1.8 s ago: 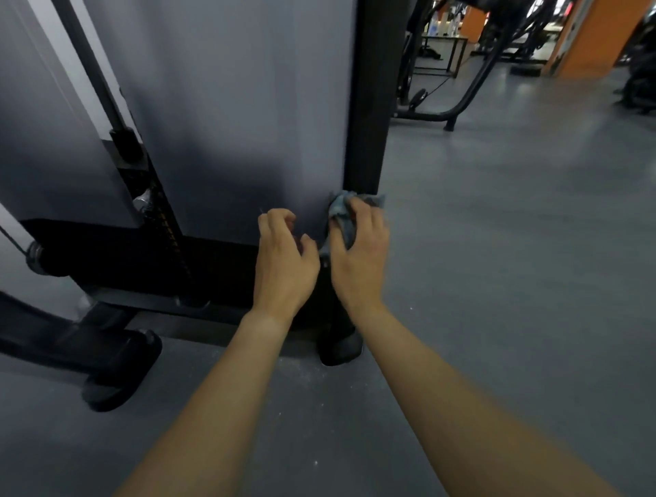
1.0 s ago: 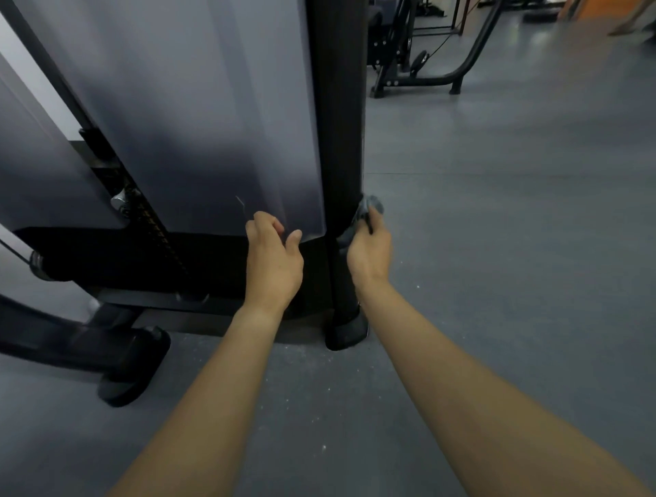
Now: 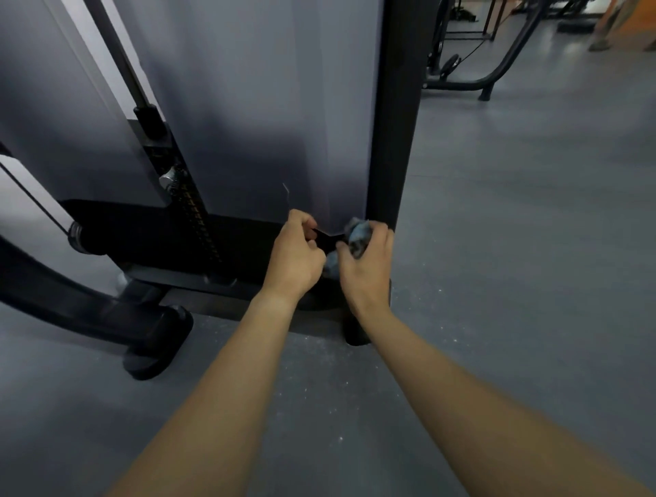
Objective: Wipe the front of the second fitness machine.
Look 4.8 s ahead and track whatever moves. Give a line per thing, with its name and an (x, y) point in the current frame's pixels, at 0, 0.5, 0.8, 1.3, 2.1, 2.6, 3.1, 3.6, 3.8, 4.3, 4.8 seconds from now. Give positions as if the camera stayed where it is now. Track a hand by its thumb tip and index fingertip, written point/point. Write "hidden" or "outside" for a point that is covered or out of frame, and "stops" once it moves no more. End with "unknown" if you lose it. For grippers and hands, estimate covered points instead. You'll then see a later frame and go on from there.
blue-grey cleaning cloth: (353, 238) (335, 236) (320, 240) (320, 257) (313, 285) (380, 261) (385, 270) (394, 254) (393, 272) (394, 269) (393, 258)
left hand: (311, 243)/(316, 225) (296, 246)/(295, 227) (285, 254)/(284, 238) (284, 277)/(284, 259) (295, 302)/(289, 291) (331, 290)/(326, 277) (353, 274)/(325, 272) (353, 276)/(322, 274) (353, 277)/(323, 274) (354, 277)/(322, 274) (353, 267)/(321, 273)
right hand: (342, 242)/(360, 227) (331, 258)/(335, 228) (321, 264)/(322, 235) (324, 269)/(320, 250) (307, 297)/(304, 292) (376, 268)/(374, 268) (383, 272)/(378, 277) (398, 269)/(390, 268) (391, 284)/(387, 278) (392, 281)/(390, 272) (393, 264)/(389, 254)

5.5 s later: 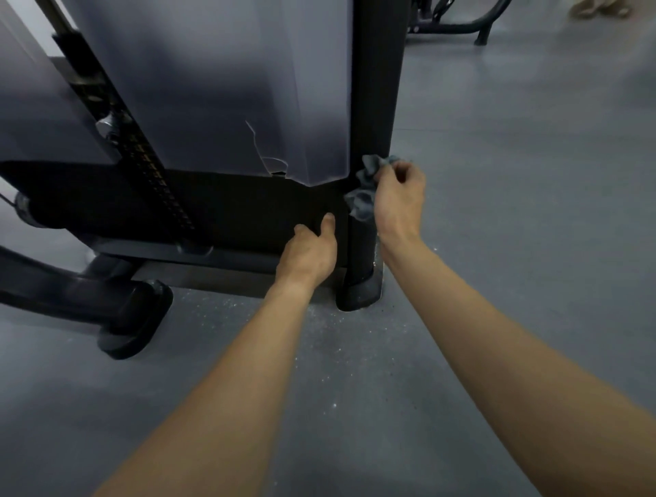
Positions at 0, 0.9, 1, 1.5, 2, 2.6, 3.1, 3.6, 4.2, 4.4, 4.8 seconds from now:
blue-grey cleaning cloth: (368, 184) (349, 283) (353, 286) (345, 282) (368, 278) (380, 260) (381, 252) (381, 252) (376, 267) (380, 243) (376, 275)
left hand: (330, 211)/(312, 232) (318, 279)/(319, 278) (318, 282)/(320, 283) (334, 296)/(337, 300) (344, 293)/(353, 296) (349, 288)/(354, 287) (361, 267)/(350, 281) (360, 264)/(352, 285) (360, 264)/(352, 283) (361, 266)/(351, 284) (349, 273)/(346, 280)
right hand: (380, 169)/(378, 171) (346, 302)/(338, 279) (347, 308)/(341, 283) (348, 305)/(339, 293) (356, 306)/(355, 287) (379, 274)/(375, 261) (371, 278)/(375, 253) (377, 276)/(377, 255) (377, 285)/(376, 264) (384, 262)/(378, 240) (380, 294)/(373, 274)

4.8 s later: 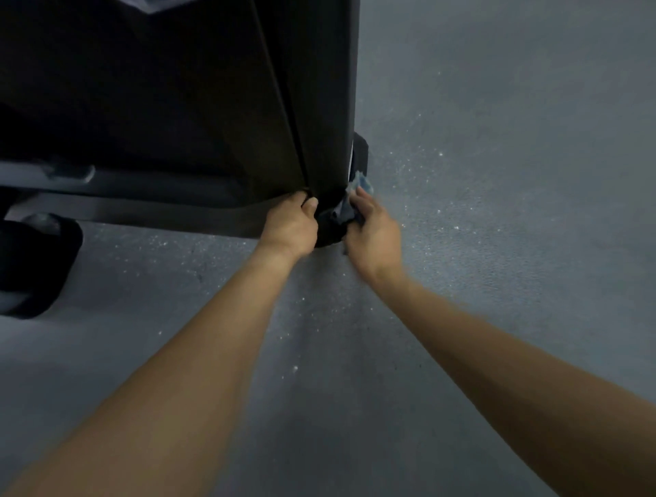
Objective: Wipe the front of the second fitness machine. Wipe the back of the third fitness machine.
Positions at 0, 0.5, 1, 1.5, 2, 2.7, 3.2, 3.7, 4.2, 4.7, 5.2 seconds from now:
blue-grey cleaning cloth: (353, 197) (348, 199) (360, 144) (361, 150) (341, 212) (365, 181) hidden hidden hidden hidden hidden
left hand: (312, 196)/(311, 204) (328, 182)/(313, 205) (323, 191)/(317, 202) (327, 187)/(314, 209) (323, 222)/(323, 209) (348, 172)/(350, 195) unknown
right hand: (358, 224)/(350, 194) (353, 224)/(352, 187) (360, 161)/(343, 145) (363, 175)/(355, 144) (345, 233)/(346, 209) (374, 160)/(359, 174) unknown

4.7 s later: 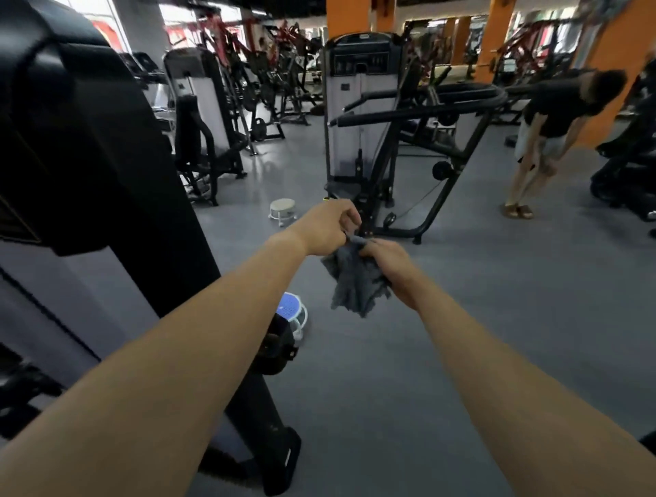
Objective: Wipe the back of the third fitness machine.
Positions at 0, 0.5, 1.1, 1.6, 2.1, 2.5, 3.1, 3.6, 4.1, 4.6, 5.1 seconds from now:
blue-grey cleaning cloth: (356, 275) (376, 216) (310, 195) (253, 189) (191, 132) (114, 53) (36, 14) (8, 5) outside outside outside
left hand: (337, 233)/(355, 227) (348, 217)/(355, 218) (306, 192)/(299, 191) (235, 172)/(234, 172) (169, 105)/(167, 108) (119, 38)/(120, 40) outside outside outside outside/(50, 5) outside
right hand: (361, 253)/(355, 256) (380, 187)/(388, 191) (299, 172)/(302, 173) (244, 174)/(237, 177) (181, 113)/(182, 114) (116, 26)/(91, 30) (51, 21)/outside (30, 12)/outside outside outside outside/(15, 1)

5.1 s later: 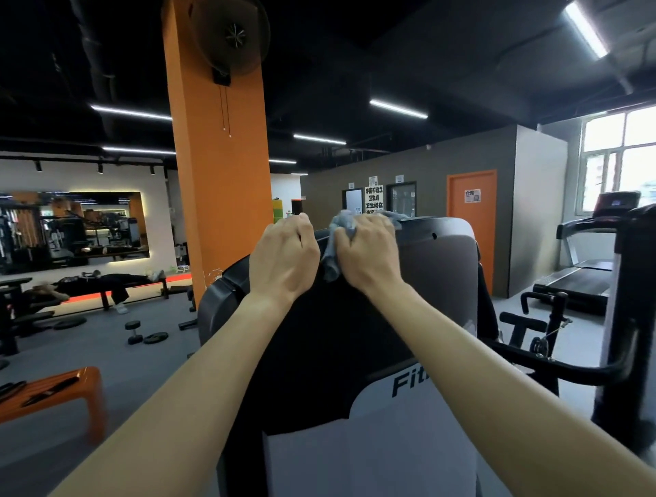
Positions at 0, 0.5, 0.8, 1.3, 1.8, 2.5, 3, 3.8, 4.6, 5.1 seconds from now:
blue-grey cleaning cloth: (343, 231) (336, 226) (357, 227) (309, 229) (254, 252) (250, 275) (358, 253) (389, 270) (314, 234) (264, 257)
left hand: (297, 214)/(305, 245) (308, 221)/(304, 218) (298, 226)/(298, 215) (230, 248)/(240, 240) (189, 283)/(205, 273) (217, 276)/(231, 265) (298, 242)/(300, 249) (295, 240)/(297, 240) (249, 253)/(267, 250) (194, 303)/(210, 282)
right hand: (340, 227)/(339, 238) (327, 233)/(326, 241) (361, 225)/(356, 237) (321, 245)/(306, 240) (246, 268)/(251, 252) (244, 295)/(247, 262) (334, 272)/(369, 239) (365, 279)/(402, 257) (307, 236)/(315, 234) (255, 252)/(271, 256)

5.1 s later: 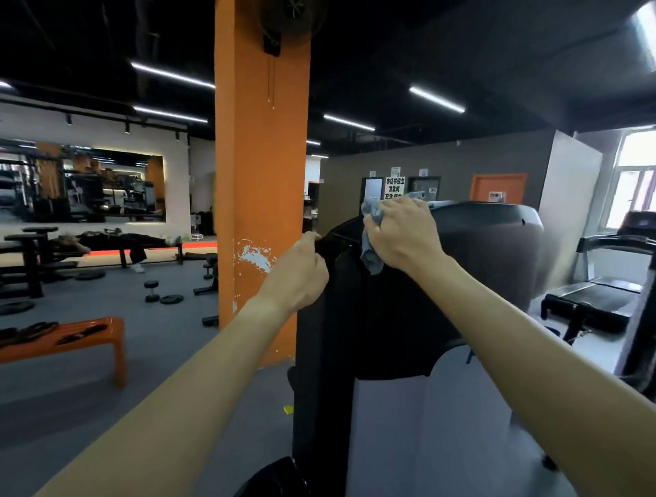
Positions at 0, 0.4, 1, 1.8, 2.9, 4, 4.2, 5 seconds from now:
blue-grey cleaning cloth: (375, 220) (338, 243) (304, 259) (337, 245) (401, 242) (298, 284) (292, 327) (314, 293)
left hand: (315, 253)/(324, 237) (304, 265)/(310, 265) (264, 296)/(270, 295) (301, 263)/(306, 263) (341, 261)/(319, 266) (270, 340)/(278, 343) (268, 355)/(274, 362) (262, 360)/(260, 375)
right hand: (372, 214)/(378, 221) (333, 251)/(336, 236) (293, 265)/(311, 253) (333, 266)/(337, 237) (378, 259)/(416, 230) (300, 323)/(302, 304) (298, 359)/(302, 342) (318, 328)/(311, 304)

